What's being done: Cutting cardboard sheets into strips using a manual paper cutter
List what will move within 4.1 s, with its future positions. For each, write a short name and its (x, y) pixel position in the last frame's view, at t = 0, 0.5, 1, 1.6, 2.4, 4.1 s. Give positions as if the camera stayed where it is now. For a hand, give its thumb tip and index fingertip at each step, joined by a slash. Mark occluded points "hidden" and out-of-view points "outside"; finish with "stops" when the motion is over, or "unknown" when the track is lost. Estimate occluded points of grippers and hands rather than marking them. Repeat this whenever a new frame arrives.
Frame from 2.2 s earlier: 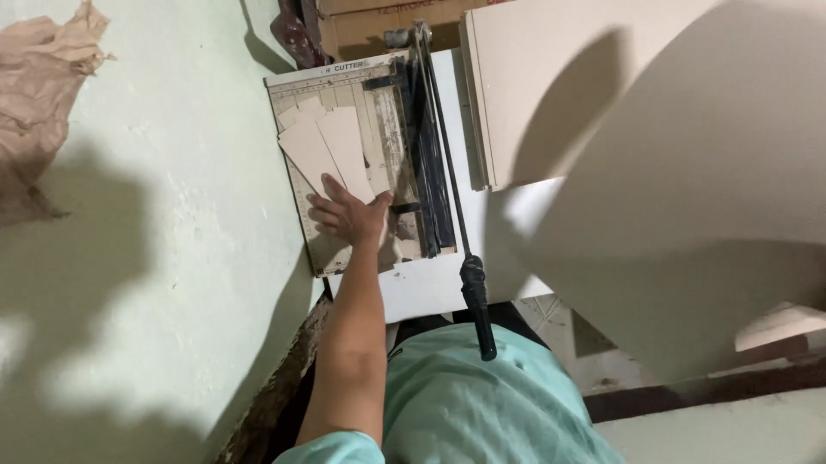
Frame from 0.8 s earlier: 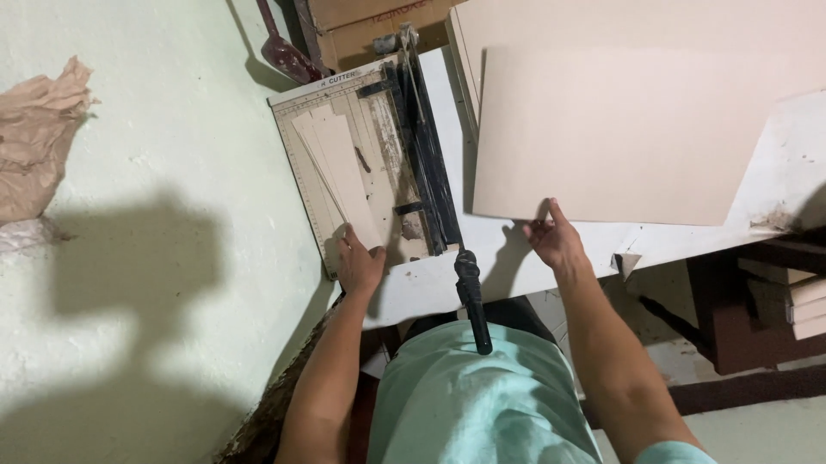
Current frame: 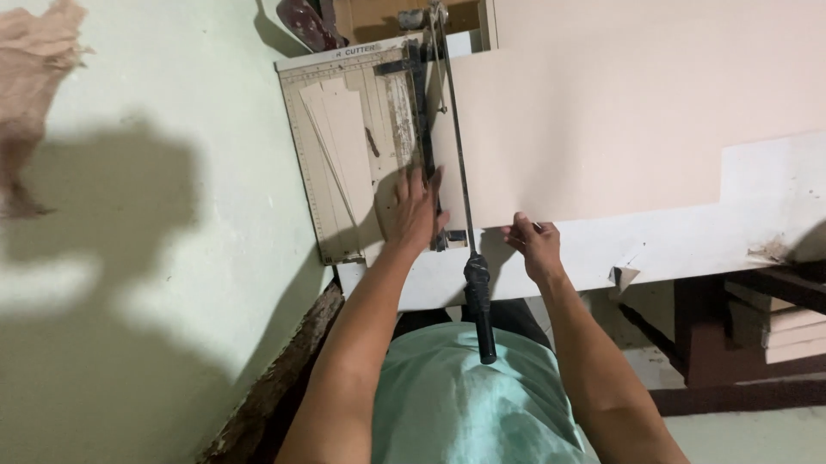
left hand: (447, 209)/(437, 166) (447, 203)/(437, 147) (442, 204)/(435, 147) (446, 211)/(439, 149) (454, 236)/(453, 239) (445, 231)/(441, 238)
right hand: (516, 211)/(517, 223) (511, 216)/(507, 228) (516, 209)/(522, 215) (486, 251)/(498, 241) (539, 204)/(545, 214) (533, 211)/(539, 219)

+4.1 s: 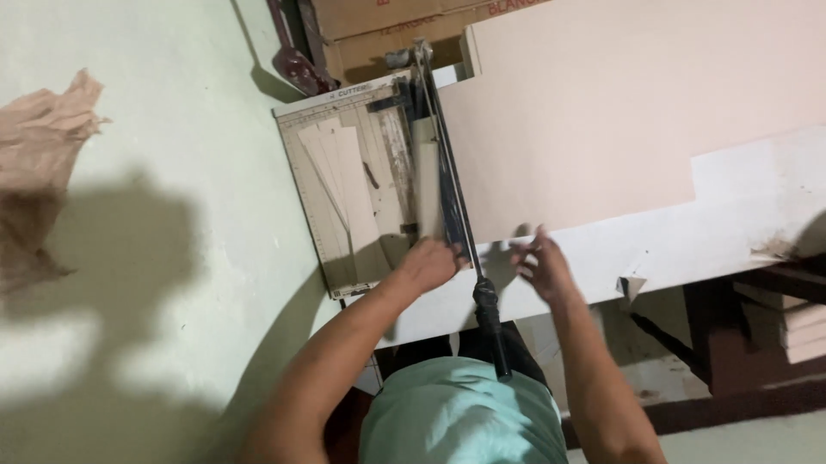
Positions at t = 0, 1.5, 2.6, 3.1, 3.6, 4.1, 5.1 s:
large beige cardboard sheet: (568, 148) (568, 148) (544, 152) (529, 146) (539, 140) (539, 173) (527, 146)
cardboard strip: hidden (436, 172) (331, 199) (331, 199) (331, 199) hidden hidden
cardboard strip: hidden hidden hidden hidden (441, 162) (358, 196) (361, 195)
left hand: (448, 258)/(445, 265) (450, 223)/(455, 215) (440, 223)/(426, 184) (446, 230)/(432, 176) (444, 197)/(445, 187) (406, 247)/(407, 238) (461, 228)/(448, 181)
right hand: (532, 231)/(538, 238) (506, 278)/(510, 262) (512, 240)/(509, 252) (478, 291)/(489, 261) (494, 301)/(502, 271) (526, 246)/(530, 259) (475, 310)/(493, 268)

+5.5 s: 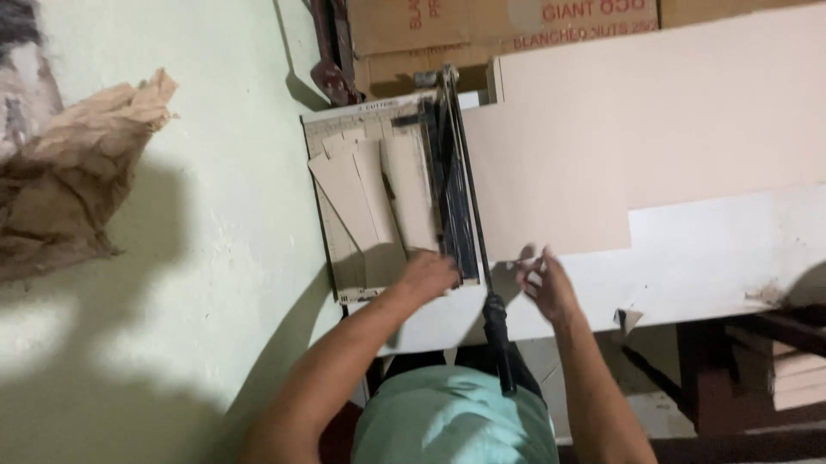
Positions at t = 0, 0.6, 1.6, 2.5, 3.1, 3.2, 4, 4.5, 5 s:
large beige cardboard sheet: (545, 177) (529, 189) (529, 185) (529, 181) (533, 186) (534, 188) (512, 189) (521, 184) (525, 204)
cardboard strip: (412, 200) (374, 208) hidden hidden hidden hidden hidden hidden hidden
cardboard strip: hidden hidden hidden hidden (446, 205) (399, 209) (373, 209) hidden hidden
left hand: (422, 253)/(415, 260) (389, 225)/(351, 197) (455, 242)/(442, 196) (452, 241)/(444, 183) (435, 276)/(446, 273) (420, 284)/(426, 287) (451, 250)/(445, 193) (446, 248)/(450, 197) (414, 273)/(417, 275)
right hand: (541, 252)/(543, 260) (513, 261)/(506, 272) (482, 257)/(480, 273) (469, 323)/(482, 295) (530, 263)/(535, 269) (541, 260)/(541, 267) (488, 285)/(500, 278) (475, 336)/(500, 299) (543, 271)/(546, 276)

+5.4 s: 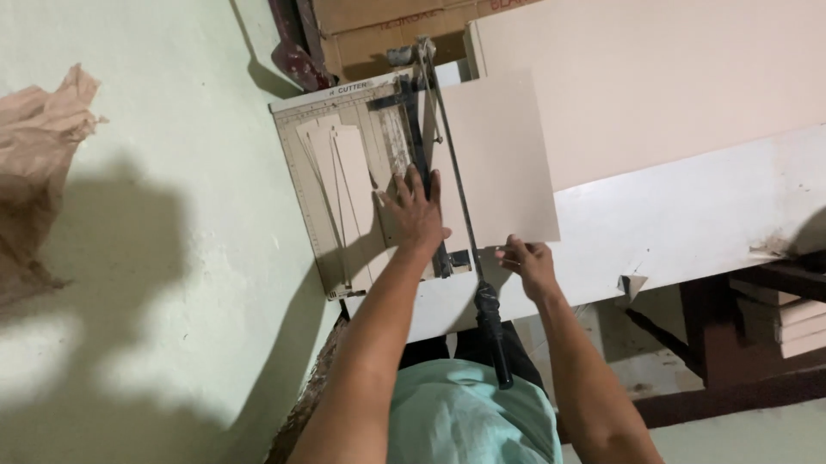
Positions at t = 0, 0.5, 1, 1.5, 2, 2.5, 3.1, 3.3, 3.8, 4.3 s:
large beige cardboard sheet: (490, 161) (505, 156) (503, 161) (483, 174) (486, 164) (487, 162) (470, 179) (470, 169) (473, 161) (478, 167)
paper cutter blade arm with black handle: (476, 255) (472, 239) (474, 255) stops
cardboard strip: hidden hidden (431, 185) (343, 199) hidden hidden hidden hidden hidden hidden
cardboard strip: hidden hidden hidden hidden hidden (442, 171) (359, 197) hidden hidden hidden
left hand: (451, 231)/(437, 176) (446, 232)/(435, 174) (442, 246)/(439, 253) (445, 228)/(434, 191) (448, 232)/(437, 176) (451, 203)/(449, 209) (428, 220)/(425, 200) (450, 229)/(435, 177) (447, 233)/(434, 178) (453, 216)/(451, 206)
right hand: (509, 237)/(505, 250) (473, 304)/(485, 275) (521, 243)/(528, 246) (507, 244)/(503, 251) (471, 309)/(493, 272) (494, 289)/(506, 263) (511, 240)/(515, 218) (505, 232)/(509, 208) (465, 313)/(487, 269) (496, 274)/(506, 250)

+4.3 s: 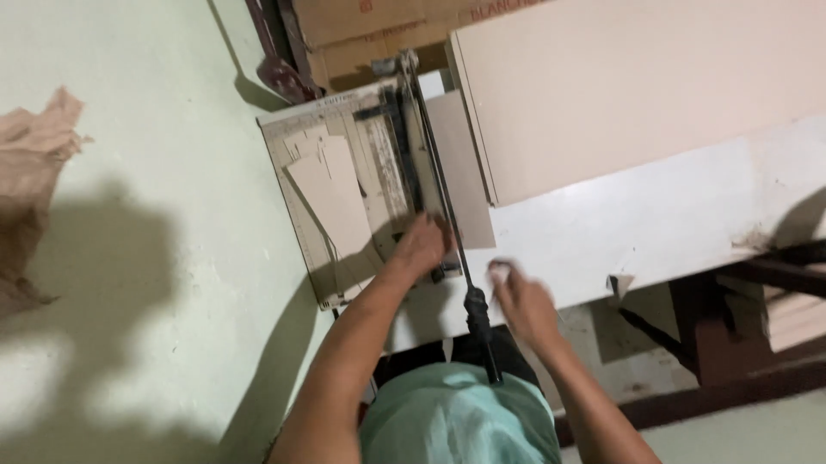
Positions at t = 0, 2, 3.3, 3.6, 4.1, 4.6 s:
large beige cardboard sheet: (463, 171) (453, 168) (426, 173) (428, 183) (426, 183) hidden
left hand: (440, 220)/(438, 211) (431, 267)/(425, 274) (438, 227)/(425, 184) (434, 225)/(420, 180) (433, 231)/(427, 182) (397, 263)/(398, 263)
right hand: (484, 276)/(493, 253) (463, 238)/(480, 225) (455, 221)/(445, 203) (471, 260)/(480, 228) (466, 328)/(487, 281) (530, 279)/(528, 263)

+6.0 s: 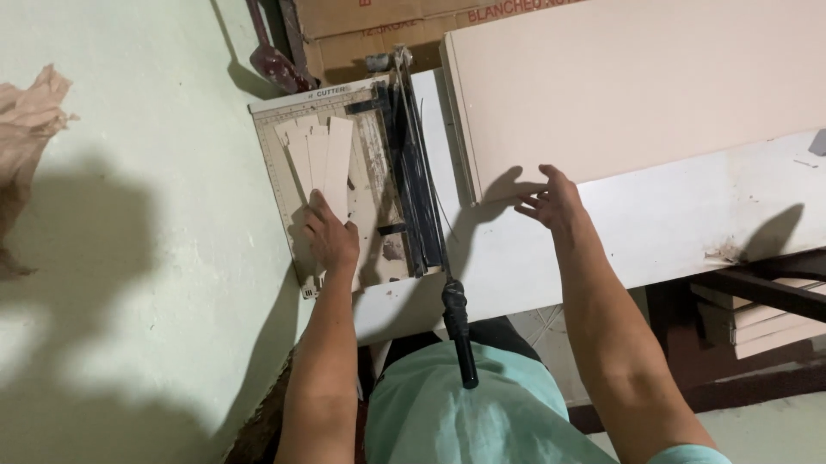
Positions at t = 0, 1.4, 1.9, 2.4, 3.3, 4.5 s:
large beige cardboard sheet: (639, 93) (617, 80) (600, 152) (578, 151) (578, 148) (588, 163)
left hand: (348, 223)/(312, 195) (503, 194)/(500, 199) (434, 268)/(436, 264) (423, 222)/(411, 185) (421, 228)/(410, 170) (399, 226)/(399, 207)
right hand: (541, 166)/(552, 188) (553, 169)/(548, 187) (542, 238)/(551, 251) (497, 232)/(494, 240) (449, 311)/(461, 276) (491, 250)/(487, 262)

